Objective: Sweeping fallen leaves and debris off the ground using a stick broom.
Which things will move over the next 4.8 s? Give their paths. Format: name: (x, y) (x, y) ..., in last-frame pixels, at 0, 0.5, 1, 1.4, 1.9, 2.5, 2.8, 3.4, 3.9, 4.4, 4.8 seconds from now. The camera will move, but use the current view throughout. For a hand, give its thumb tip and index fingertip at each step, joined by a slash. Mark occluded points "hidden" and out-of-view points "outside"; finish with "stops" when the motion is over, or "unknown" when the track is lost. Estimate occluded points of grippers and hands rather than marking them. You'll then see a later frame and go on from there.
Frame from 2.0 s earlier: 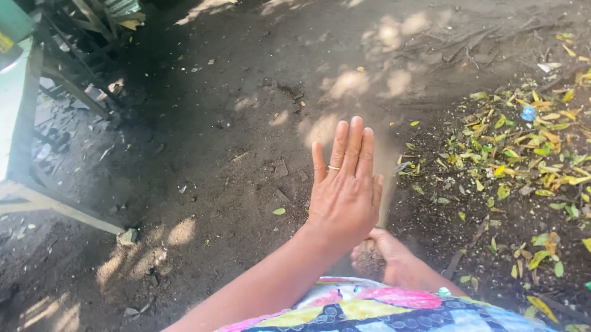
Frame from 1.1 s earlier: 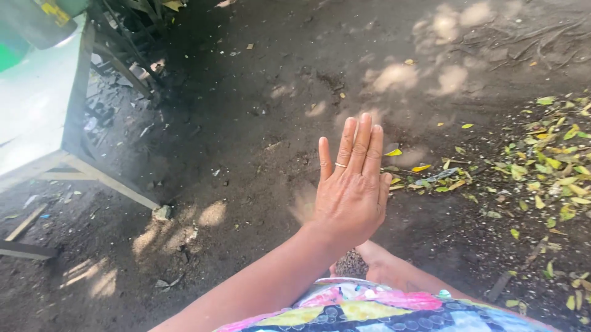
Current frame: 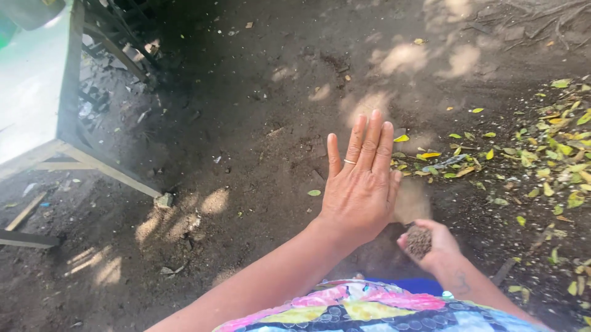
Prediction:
stick broom: (414, 214) (340, 210) (488, 217) (314, 242) (436, 206) (475, 228) (363, 255) (467, 200) (404, 241) (382, 249) (466, 227)
left hand: (395, 177)/(384, 125) (426, 175)/(415, 125) (417, 189)/(402, 138) (414, 191)/(403, 139) (398, 195)/(391, 146) (394, 195)/(389, 146) (399, 196)/(396, 145) (391, 190)/(388, 139) (399, 190)/(401, 138) (417, 191)/(429, 140) (422, 190)/(434, 136)
right hand: (418, 220)/(414, 226) (380, 215)/(367, 225) (425, 222)/(426, 225) (357, 251)/(350, 265) (382, 219)/(369, 221) (405, 236)/(404, 239) (373, 212)/(353, 216) (403, 220)/(405, 223) (408, 223)/(400, 227) (398, 210)/(379, 213) (472, 235)/(466, 238)

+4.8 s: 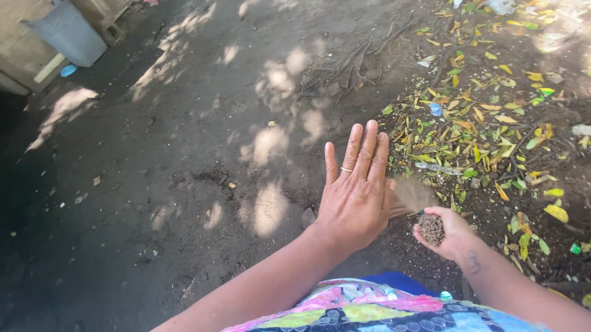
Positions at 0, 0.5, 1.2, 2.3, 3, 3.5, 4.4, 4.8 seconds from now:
stick broom: (420, 205) (388, 247) (385, 237) (456, 177) (444, 188) (321, 199) (425, 206) (414, 155)
left hand: (386, 184)/(379, 135) (399, 178)/(388, 128) (404, 182)/(396, 129) (402, 172)/(401, 121) (399, 165)/(391, 113) (395, 164)/(383, 115) (407, 162)/(397, 112) (411, 163)/(402, 114)
right hand: (427, 209)/(424, 214) (386, 228)/(377, 239) (384, 211)/(374, 221) (433, 211)/(432, 214) (428, 198)/(425, 204) (376, 193)/(362, 207) (448, 199)/(441, 204) (394, 193)/(388, 196)

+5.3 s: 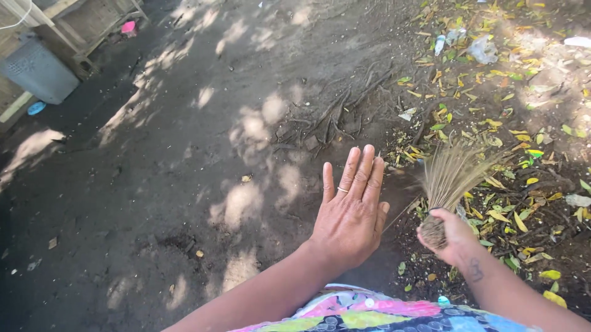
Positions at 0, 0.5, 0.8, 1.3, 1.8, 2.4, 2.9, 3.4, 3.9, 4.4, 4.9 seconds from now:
stick broom: (445, 194) (325, 212) (440, 187) (380, 243) (405, 167) (454, 153) (419, 187) (449, 285) (338, 275) outside (361, 302)
left hand: (383, 207)/(376, 159) (407, 197)/(404, 149) (391, 195)/(386, 147) (390, 186)/(385, 139) (390, 180)/(386, 133) (403, 165)/(401, 119) (399, 153)/(406, 108) (366, 191)/(396, 154) (344, 239)/(382, 210) (323, 311)/(366, 296) outside
right hand: (432, 211)/(431, 215) (393, 208)/(369, 221) (424, 210)/(422, 213) (382, 223)/(372, 232) (382, 192)/(364, 197) (441, 173)/(438, 176) (421, 170)/(416, 173) (402, 282)/(395, 283) (349, 256)/(339, 253) outside outside

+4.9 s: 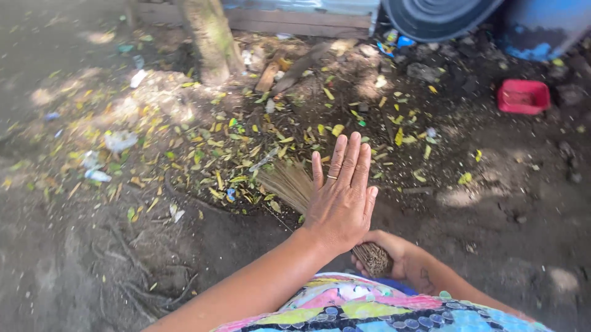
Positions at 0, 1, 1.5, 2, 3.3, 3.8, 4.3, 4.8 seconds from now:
stick broom: (300, 194) (320, 182) (536, 289) (328, 158) (515, 223) (333, 150) (444, 208) (454, 158)
left hand: (375, 192)/(363, 145) (451, 193)/(454, 141) (432, 179)/(429, 127) (421, 183)/(414, 133) (422, 169)/(417, 113) (424, 160)/(418, 105) (428, 154)/(420, 100) (435, 156)/(427, 100)
right hand: (358, 237)/(353, 249) (385, 229)/(377, 239) (503, 265)/(491, 273) (394, 222)/(387, 210) (489, 206)/(484, 214) (403, 210)/(400, 199) (421, 214)/(419, 220) (465, 181)/(461, 190)

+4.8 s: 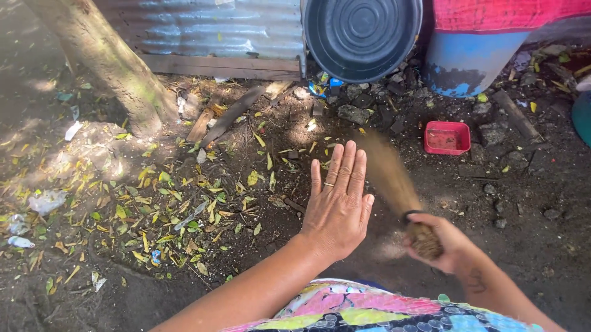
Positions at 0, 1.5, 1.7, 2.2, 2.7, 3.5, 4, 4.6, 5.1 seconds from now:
stick broom: (401, 196) (283, 205) (293, 174) (369, 226) (400, 133) (401, 108) (333, 144) (321, 141) (330, 155)
left hand: (370, 199)/(357, 152) (353, 181)/(338, 136) (358, 176)/(345, 131) (378, 148)/(364, 103) (358, 117)/(337, 82) (331, 104)/(308, 70) (321, 100)/(298, 67) (303, 103)/(280, 73) (301, 106)/(277, 75)
right hand: (411, 216)/(411, 225) (341, 242)/(337, 246) (357, 226)/(350, 222) (356, 206)/(355, 216) (395, 144)/(396, 152) (403, 118)/(405, 127) (346, 144)/(343, 149) (326, 142)/(328, 145) (319, 172)/(322, 181)

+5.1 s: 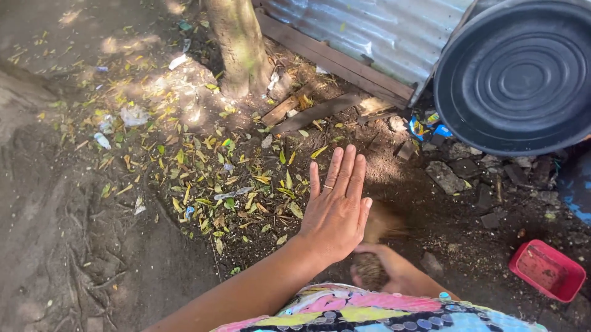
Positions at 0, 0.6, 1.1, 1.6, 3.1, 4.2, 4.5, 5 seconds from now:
stick broom: (377, 235) (383, 227) (355, 256) (291, 193) (352, 151) (461, 131) (442, 130) (461, 141)
left hand: (368, 202)/(357, 157) (364, 199)/(352, 156) (365, 197)/(351, 152) (368, 193)/(353, 147) (450, 120)/(428, 78) (452, 86)/(433, 48) (478, 63)/(458, 25) (505, 51)/(484, 15)
right hand: (356, 248)/(354, 257) (360, 235)/(353, 241) (347, 236)/(338, 231) (346, 223)/(337, 241) (422, 168)/(418, 181) (468, 137)/(474, 145) (475, 149)/(460, 136) (500, 152)/(479, 146)

